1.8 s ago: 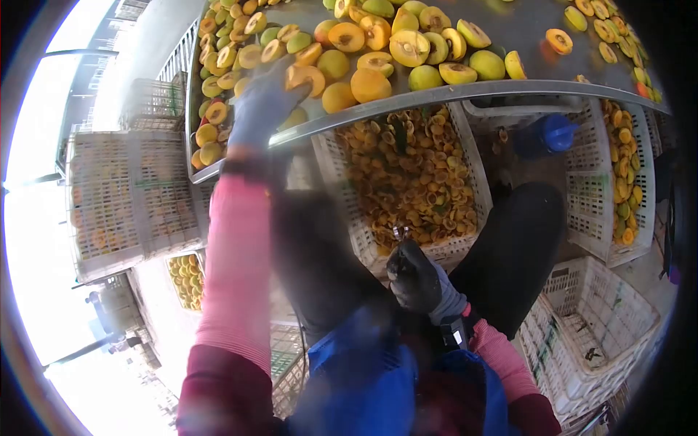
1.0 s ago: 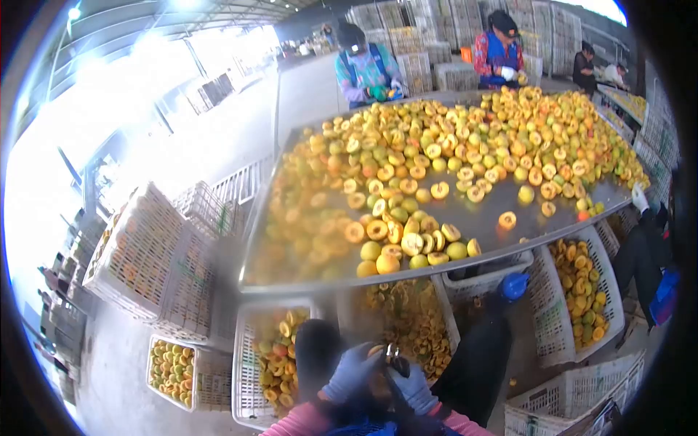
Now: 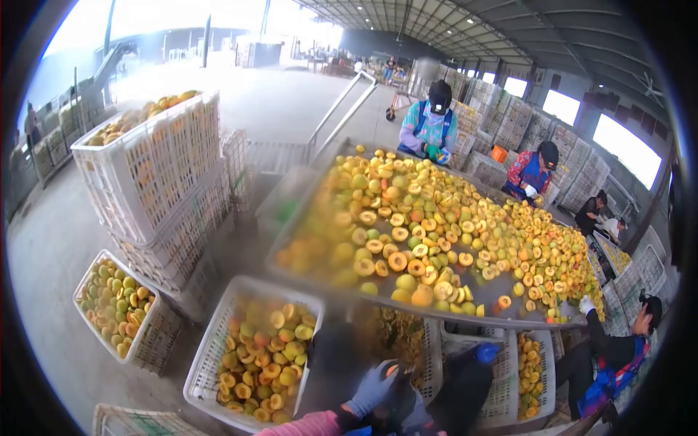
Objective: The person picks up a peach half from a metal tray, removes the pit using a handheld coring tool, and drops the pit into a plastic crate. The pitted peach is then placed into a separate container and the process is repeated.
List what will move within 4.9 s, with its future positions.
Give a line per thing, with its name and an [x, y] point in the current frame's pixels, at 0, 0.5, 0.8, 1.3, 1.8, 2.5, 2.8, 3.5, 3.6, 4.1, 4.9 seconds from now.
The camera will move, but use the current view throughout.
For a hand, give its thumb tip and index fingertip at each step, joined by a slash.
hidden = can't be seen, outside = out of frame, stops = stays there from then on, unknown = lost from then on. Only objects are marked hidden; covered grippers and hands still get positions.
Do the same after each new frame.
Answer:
metal coring tool: hidden hidden hidden hidden [424, 369] [408, 384] [429, 379] [415, 368] [414, 369] [440, 352] [435, 373]
peach half: [392, 371] [388, 365] [392, 350] [406, 354] [420, 358] [418, 369] [429, 370] hidden hidden hidden hidden
peach half: [401, 296] [401, 296] [401, 296] [401, 296] [401, 296] [401, 296] [401, 296] [401, 296] [404, 293] [433, 339] [432, 368]
peach pit: hidden hidden hidden hidden hidden hidden hidden hidden hidden [444, 336] [440, 365]
left hand: [399, 373]/[395, 365] [396, 365]/[394, 357] [390, 345]/[394, 342] [414, 344]/[416, 342] [423, 361]/[422, 350] [417, 362]/[414, 360] [430, 360]/[429, 366] [412, 299]/[403, 287] [411, 299]/[403, 286] [444, 335]/[438, 320] [447, 353]/[443, 356]
right hand: [400, 383]/[389, 378] [400, 380]/[392, 372] [431, 340]/[427, 327] [440, 325]/[437, 310] [427, 376]/[424, 371] [407, 392]/[403, 384] [432, 379]/[428, 390] [418, 374]/[415, 381] [417, 374]/[410, 381] [444, 359]/[436, 357] [440, 376]/[430, 382]

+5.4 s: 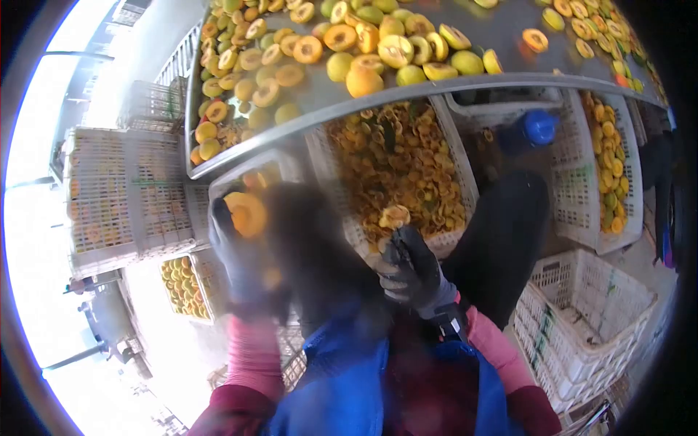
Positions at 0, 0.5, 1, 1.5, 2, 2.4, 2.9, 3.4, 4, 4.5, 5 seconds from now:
metal coring tool: [397, 232] [391, 205] [368, 206] [384, 236] [398, 242] [394, 241] [391, 247] [393, 256] [395, 244] [393, 221] [391, 175]
peach half: [289, 75] [273, 82] [368, 172] [385, 210] [397, 222] [399, 222] [391, 229] [396, 232] [253, 221] hidden hidden
peach half: hidden [296, 85] [296, 85] [296, 85] [296, 85] [296, 85] [296, 85] [296, 85] [296, 85] [305, 88] [343, 161]
peach pit: hidden hidden [365, 188] [385, 219] [402, 227] hidden hidden hidden [393, 229] [390, 211] hidden
left hand: [264, 206]/[246, 187] [280, 93]/[263, 81] [352, 186]/[346, 160] [371, 203]/[374, 187] [383, 211]/[386, 194] [396, 211]/[399, 207] [387, 223]/[389, 209] [393, 228]/[393, 214] [250, 206]/[246, 194] [307, 87]/[290, 77] [362, 145]/[356, 121]
right hand: [409, 228]/[397, 260] [400, 214]/[389, 233] [371, 221]/[371, 202] [381, 250]/[383, 231] [392, 256]/[398, 233] [391, 264]/[389, 247] [400, 249]/[388, 278] [403, 252]/[394, 283] [405, 243]/[394, 272] [399, 224]/[383, 249] [378, 216]/[369, 206]

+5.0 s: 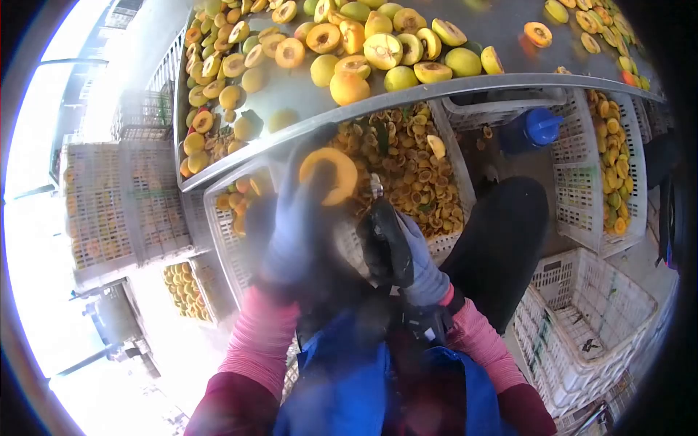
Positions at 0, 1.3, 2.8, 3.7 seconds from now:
metal coring tool: [377, 193] [369, 239] [368, 278] [386, 289]
greenish peach half: [284, 121] [284, 121] [369, 246] [379, 256]
left hand: [339, 171]/[334, 143] [230, 198]/[218, 201] [357, 244]/[358, 225] [356, 237]/[383, 239]
right hand: [363, 238]/[355, 225] [381, 240]/[373, 272] [381, 272]/[371, 303] [405, 273]/[402, 312]

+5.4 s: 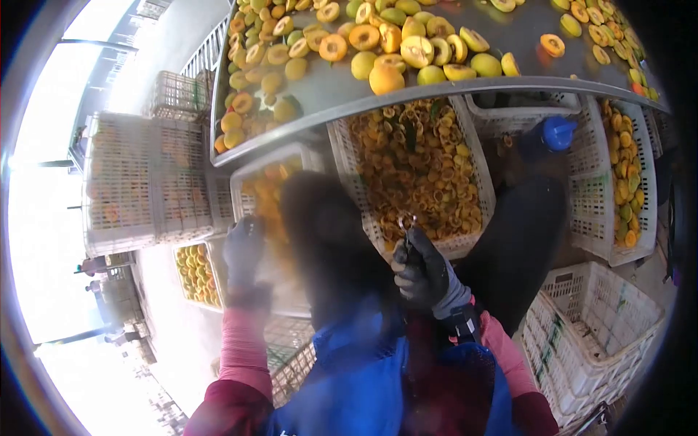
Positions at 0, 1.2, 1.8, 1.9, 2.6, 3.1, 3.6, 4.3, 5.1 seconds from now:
metal coring tool: [408, 229] [396, 204] [439, 190] [431, 194] [409, 231] [410, 238] [415, 249] [415, 205] [401, 186]
peach half: [286, 110] [392, 184] [414, 211] [409, 214] [411, 212] [414, 218] [420, 225] hidden hidden
peach half: [296, 69] [296, 69] [296, 69] [296, 69] [296, 69] [296, 69] [296, 69] [296, 65] [399, 169]
left hand: [260, 218]/[254, 212] [386, 187]/[380, 156] [409, 203]/[409, 188] [406, 201]/[411, 193] [393, 196]/[406, 192] [407, 200]/[416, 201] [412, 202]/[426, 213] [298, 68]/[281, 67] [388, 144]/[399, 140]
right hand: [416, 232]/[403, 258] [395, 227]/[399, 208] [422, 221]/[424, 202] [416, 225]/[422, 206] [409, 248]/[417, 223] [407, 256]/[408, 239] [425, 241]/[413, 273] [419, 210]/[404, 232] [405, 207]/[409, 177]

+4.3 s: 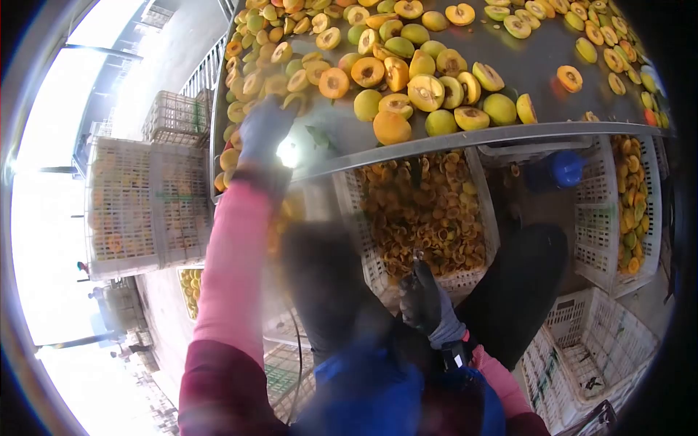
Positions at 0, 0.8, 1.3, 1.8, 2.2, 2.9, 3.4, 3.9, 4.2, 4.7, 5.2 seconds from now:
metal coring tool: [418, 259] [404, 260] [408, 280] [414, 285] [405, 313] [420, 279] [546, 69] [434, 43] [383, 69] [383, 249] [422, 257]
peach half: [294, 104] [407, 240] [411, 267] [412, 277] [411, 288] [364, 252] hidden hidden hidden hidden hidden
pile of peach halves: [422, 88] [422, 88] [422, 88] [422, 88] [422, 88] [422, 88] [422, 88] [398, 88] [349, 116] [358, 111] [358, 111]
peach half: hidden hidden hidden hidden hidden hidden hidden hidden hidden [366, 240] [395, 284]
peach pit: hidden [406, 247] [413, 272] hidden hidden [418, 263] [538, 57] hidden hidden hidden hidden
left hand: [296, 110]/[278, 108] [392, 225]/[404, 211] [407, 251]/[409, 238] [410, 268]/[412, 248] [403, 275]/[412, 255] [361, 252]/[348, 229] [238, 139]/[238, 135] [270, 91]/[262, 82] [298, 121]/[297, 99] [356, 215]/[357, 207] [369, 273]/[386, 258]
right hand: [422, 266]/[406, 286] [407, 280]/[412, 251] [404, 297]/[406, 279] [412, 302]/[402, 306] [410, 303]/[400, 331] [426, 285]/[408, 311] [541, 98]/[546, 81] [435, 56]/[430, 41] [398, 76]/[392, 61] [393, 282]/[382, 260] [409, 295]/[414, 268]

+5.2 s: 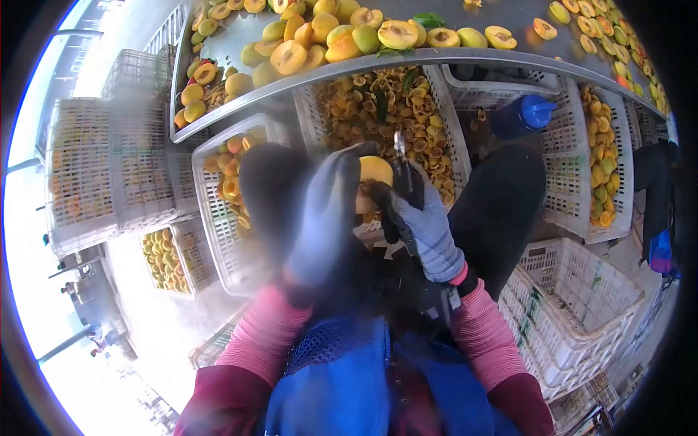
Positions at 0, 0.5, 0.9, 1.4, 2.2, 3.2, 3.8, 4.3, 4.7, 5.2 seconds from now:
metal coring tool: [400, 150] [376, 207] [382, 207] [387, 204] [393, 211] [388, 229] [400, 203] [384, 188] [400, 167] [422, 161]
peach half: [372, 182] [374, 189] [378, 187] [387, 185] [389, 190] [391, 203] [343, 203] hidden hidden hidden
peach half: [288, 57] [288, 57] [288, 57] [288, 57] [288, 57] [288, 57] [288, 57] [288, 57] [348, 113] [360, 158]
peach pit: hidden [373, 196] [379, 193] [388, 192] hidden hidden [397, 188] [380, 175] [394, 141] [426, 142]
left hand: [344, 165]/[360, 157] [367, 191]/[354, 167] [362, 188]/[357, 166] [367, 176]/[371, 165] [374, 186]/[378, 176] [384, 194]/[391, 187] [346, 209]/[326, 185] [272, 71]/[255, 62] [352, 99]/[342, 85] [353, 151]/[357, 139]
right hand: [389, 192]/[392, 165] [378, 230]/[389, 212] [380, 230]/[390, 211] [389, 229]/[394, 201] [395, 230]/[392, 210] [399, 222]/[382, 250] [411, 206]/[401, 231] [399, 196]/[387, 219] [408, 179]/[390, 188] [402, 187]/[388, 181]

